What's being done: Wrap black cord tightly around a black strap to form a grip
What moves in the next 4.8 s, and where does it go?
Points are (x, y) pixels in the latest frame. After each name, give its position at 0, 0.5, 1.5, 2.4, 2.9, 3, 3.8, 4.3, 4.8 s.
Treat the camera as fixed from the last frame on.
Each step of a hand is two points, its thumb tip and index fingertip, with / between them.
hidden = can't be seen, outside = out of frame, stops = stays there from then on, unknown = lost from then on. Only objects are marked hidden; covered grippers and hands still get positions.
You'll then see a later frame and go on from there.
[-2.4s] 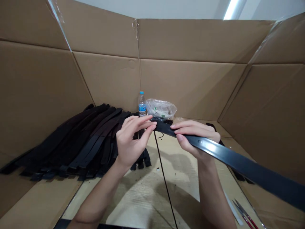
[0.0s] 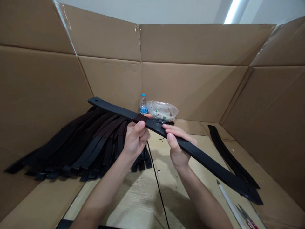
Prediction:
curved black strap: (159, 128) (161, 127) (163, 126) (168, 125) (169, 127) (171, 128) (166, 129) (123, 121) (127, 117)
black cord: (157, 178) (158, 180) (159, 180) (160, 168) (155, 163) (157, 168) (159, 166) hidden hidden
left hand: (145, 120)/(150, 119) (149, 123)/(148, 121) (154, 125)/(157, 121) (159, 124)/(157, 123) (159, 131)/(154, 131) (160, 134)/(154, 133) (161, 130)/(161, 121) (117, 130)/(121, 118) (89, 102)/(97, 122)
right hand: (167, 133)/(164, 132) (177, 126)/(167, 128) (187, 119)/(174, 126) (191, 118)/(174, 124) (192, 119)/(177, 124) (192, 119)/(179, 124) (188, 117)/(175, 124) (179, 117)/(160, 118) (171, 131)/(173, 119)

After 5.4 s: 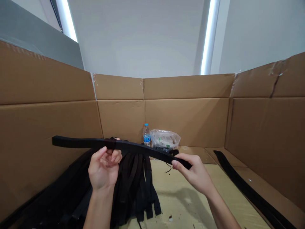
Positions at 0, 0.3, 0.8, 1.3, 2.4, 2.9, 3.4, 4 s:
curved black strap: (131, 148) (133, 145) (131, 147) (130, 153) (123, 159) (122, 173) (124, 167) (124, 166)
black cord: hidden hidden hidden (142, 227) (146, 228) (147, 228) outside outside
left hand: (109, 144)/(115, 148) (119, 145)/(121, 136) (117, 149)/(122, 140) (123, 146)/(122, 143) (123, 157)/(125, 156) (119, 177)/(127, 168) (128, 170)/(129, 167) (127, 167)/(133, 165)
right hand: (171, 160)/(172, 168) (173, 160)/(173, 167) (174, 164)/(178, 174) (172, 162)/(178, 174) (162, 192)/(161, 177) (158, 196)/(160, 186) (154, 185)/(157, 184) (151, 188)/(152, 188)

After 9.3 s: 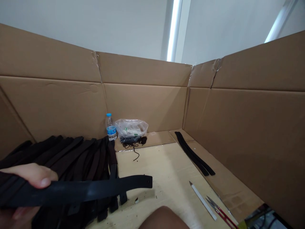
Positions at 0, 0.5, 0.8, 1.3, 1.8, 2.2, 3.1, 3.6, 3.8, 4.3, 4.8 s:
curved black strap: hidden (45, 184) (66, 167) (79, 174) (83, 168) (82, 172) (84, 173) (89, 179) (99, 169) (110, 192) outside
black cord: hidden outside outside outside outside outside outside outside (110, 225) outside hidden

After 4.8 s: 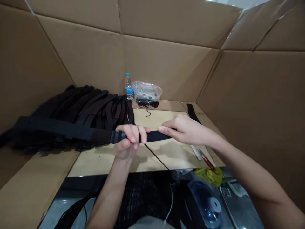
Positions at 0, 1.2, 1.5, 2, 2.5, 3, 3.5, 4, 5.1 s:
curved black strap: (129, 136) (141, 129) (145, 128) (151, 128) (148, 128) (152, 126) (152, 127) (149, 127) (147, 133)
black cord: (156, 156) (173, 152) (174, 149) (173, 148) (163, 151) (158, 149) (160, 146) (158, 145) (162, 152)
left hand: (130, 138)/(132, 142) (136, 112)/(133, 127) (137, 115)/(139, 124) (162, 129)/(160, 126) (157, 132)/(154, 132) (146, 126)/(145, 131) (145, 125)/(145, 124) (140, 122)/(142, 118) (154, 134)/(156, 128)
right hand: (156, 133)/(165, 136) (155, 140)/(157, 134) (159, 137)/(161, 134) (162, 131)/(172, 130) (166, 129)/(174, 126) (171, 129)/(178, 127) (170, 132)/(173, 131) (167, 133)/(171, 132) (177, 151)/(174, 151)

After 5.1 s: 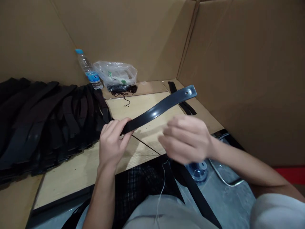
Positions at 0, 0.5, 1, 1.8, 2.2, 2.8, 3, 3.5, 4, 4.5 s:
curved black strap: (123, 129) (135, 126) (143, 130) (115, 122) (71, 110) outside (6, 89) (86, 112) (107, 117) (106, 130)
black cord: (147, 146) (154, 144) (169, 147) (250, 180) (180, 169) (112, 158) (46, 175) (111, 162) (114, 151) (104, 166)
left hand: (132, 128)/(134, 121) (145, 128)/(148, 117) (153, 130)/(159, 121) (129, 122)/(125, 107) unknown
right hand: (162, 143)/(159, 142) (171, 161)/(170, 155) unknown

